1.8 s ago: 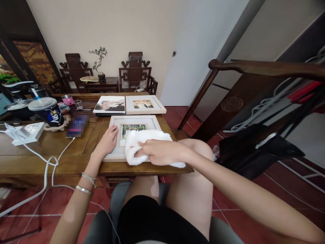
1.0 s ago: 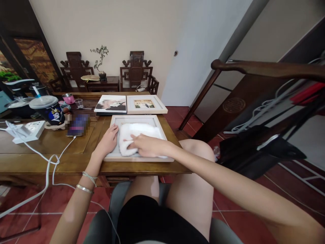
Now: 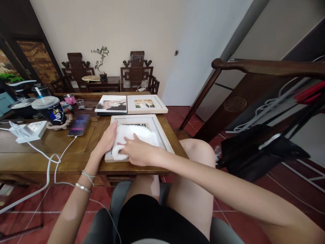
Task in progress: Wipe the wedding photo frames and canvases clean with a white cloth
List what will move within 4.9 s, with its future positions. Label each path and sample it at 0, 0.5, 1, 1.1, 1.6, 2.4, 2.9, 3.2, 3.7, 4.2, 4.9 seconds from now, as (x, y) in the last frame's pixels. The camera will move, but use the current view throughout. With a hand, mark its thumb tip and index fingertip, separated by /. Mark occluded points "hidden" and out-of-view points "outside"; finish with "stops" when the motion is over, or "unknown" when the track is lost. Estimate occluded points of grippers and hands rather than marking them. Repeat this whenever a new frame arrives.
white cloth: (134, 140) (144, 149) (135, 147) (141, 148) (167, 132) (174, 147) (128, 117) (149, 116) (173, 139) (156, 118) (152, 141)
left hand: (116, 126)/(119, 121) (117, 132)/(122, 126) (116, 132)/(122, 127) (115, 132)/(121, 127) (118, 133)/(123, 128) (123, 134)/(125, 130) (122, 133)/(125, 131) (122, 134)/(125, 131) (123, 135)/(125, 131) (121, 133)/(124, 130) (114, 137)/(122, 130)
right hand: (131, 153)/(122, 156) (140, 165)/(131, 167) (131, 165)/(121, 166) (138, 166)/(126, 166) (174, 143)/(162, 149) (183, 158)/(163, 161) (124, 129)/(119, 125) (144, 129)/(142, 124) (181, 148)/(168, 156) (151, 128)/(143, 124) (157, 152)/(140, 154)

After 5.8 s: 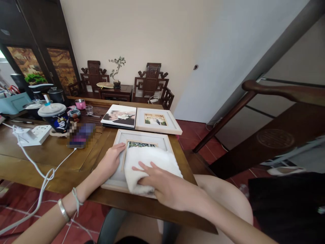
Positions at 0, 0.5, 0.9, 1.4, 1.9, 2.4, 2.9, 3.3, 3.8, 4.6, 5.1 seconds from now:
white cloth: (151, 168) (149, 145) (150, 160) (155, 140) (152, 172) (151, 143) (152, 166) (153, 146) (152, 159) (151, 182) (153, 136)
left hand: (115, 155)/(127, 147) (117, 150)/(128, 147) (120, 146)/(129, 143) (122, 146)/(129, 140) (124, 144)/(128, 139) (121, 145)/(130, 138) (122, 145)/(131, 138) stops
right hand: (160, 189)/(136, 188) (153, 160)/(136, 158) (165, 177)/(145, 184) (156, 155)/(141, 150) (157, 192)/(137, 194) (146, 156)/(135, 153) (148, 184)/(135, 181) (149, 162)/(136, 158) (150, 177)/(134, 173) (143, 208)/(140, 214) (155, 150)/(138, 146)

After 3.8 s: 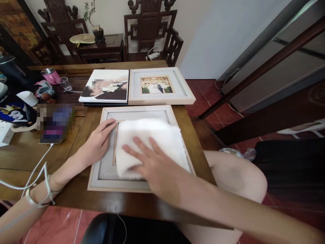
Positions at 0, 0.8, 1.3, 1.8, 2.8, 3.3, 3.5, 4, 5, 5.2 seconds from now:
white cloth: (150, 148) (150, 180) (150, 115) (147, 178) (138, 129) (134, 109) (162, 109) (196, 176) (167, 184) (164, 137)
left hand: (108, 135)/(120, 123) (110, 134)/(119, 123) (110, 133)/(119, 123) (110, 134)/(118, 123) (116, 138)/(120, 127) (117, 138)/(124, 136) (117, 138)/(124, 135) (116, 136)/(123, 129) stops
right hand: (148, 173)/(127, 170) (139, 224)/(137, 225) (154, 135)/(131, 132) (143, 224)/(129, 212) unknown

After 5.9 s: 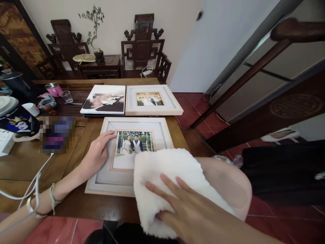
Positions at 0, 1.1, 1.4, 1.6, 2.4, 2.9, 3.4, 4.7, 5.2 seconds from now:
white cloth: (173, 188) (156, 141) (160, 123) (160, 153) (147, 121) (144, 193) (130, 135) (191, 160) (174, 170)
white-framed garden wedding photo: (135, 150) (136, 147) (136, 147) (136, 146) (137, 147) (136, 146) (135, 146) hidden (149, 82)
left hand: (104, 144)/(117, 137) (116, 142)/(120, 131) (115, 141)/(120, 130) (115, 142)/(120, 129) (114, 141)/(120, 130) (113, 141)/(120, 130) (108, 133)/(107, 119) unknown
right hand: (170, 218)/(155, 213) (161, 161)/(137, 157) (159, 139)/(141, 133) (155, 178)/(139, 171) (146, 136)/(130, 132) (128, 224)/(126, 227) (125, 149)/(114, 148) (211, 182)/(201, 190) (214, 83)/(196, 97)

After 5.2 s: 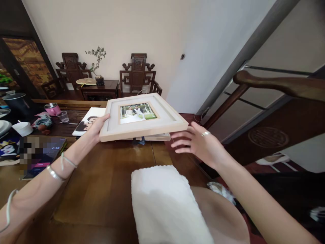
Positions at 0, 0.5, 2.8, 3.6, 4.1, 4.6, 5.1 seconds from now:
white cloth: (167, 205) (167, 205) (159, 188) (162, 155) (160, 170) (158, 168) (160, 201)
white-framed garden wedding photo: (138, 113) (144, 117) stops
close-up wedding couple portrait canvas: (91, 121) (91, 121) (77, 128) (103, 206) (130, 218) (139, 237) (130, 242)
left hand: (114, 111)/(117, 118) (127, 119)/(123, 120) (55, 125)/(55, 126) (65, 176)/(63, 188) (105, 165)/(100, 173) (110, 170)/(105, 173) (110, 170)/(106, 173)
right hand: (190, 121)/(177, 131) (165, 126)/(166, 125) (163, 216)/(156, 218) (175, 172)/(165, 157) (175, 193)/(170, 201) (188, 197)/(167, 207) outside

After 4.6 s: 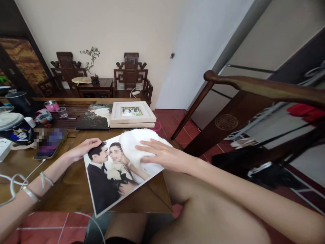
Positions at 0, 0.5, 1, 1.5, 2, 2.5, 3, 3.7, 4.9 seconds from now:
white cloth: (143, 149) (139, 174) (126, 160) (124, 152) (127, 154) (124, 137) (128, 154) (127, 152) (128, 148)
close-up wedding couple portrait canvas: (119, 169) (117, 171) (117, 165) (118, 157) (120, 154) (122, 148) stops
left hand: (104, 143)/(101, 148) (104, 144)/(102, 149) (105, 139)/(104, 144) (109, 139)/(107, 139) (104, 143)/(103, 133) (105, 139)/(107, 135) (106, 143)/(108, 133) (105, 143)/(107, 133) (107, 143)/(110, 132)
right hand: (154, 156)/(141, 162) (162, 183)/(133, 193) (135, 168)/(120, 176) (121, 164)/(120, 166) (117, 168)/(120, 167) (124, 149)/(118, 148) (122, 169)/(118, 166) (116, 165)/(115, 166) (124, 162)/(119, 162)

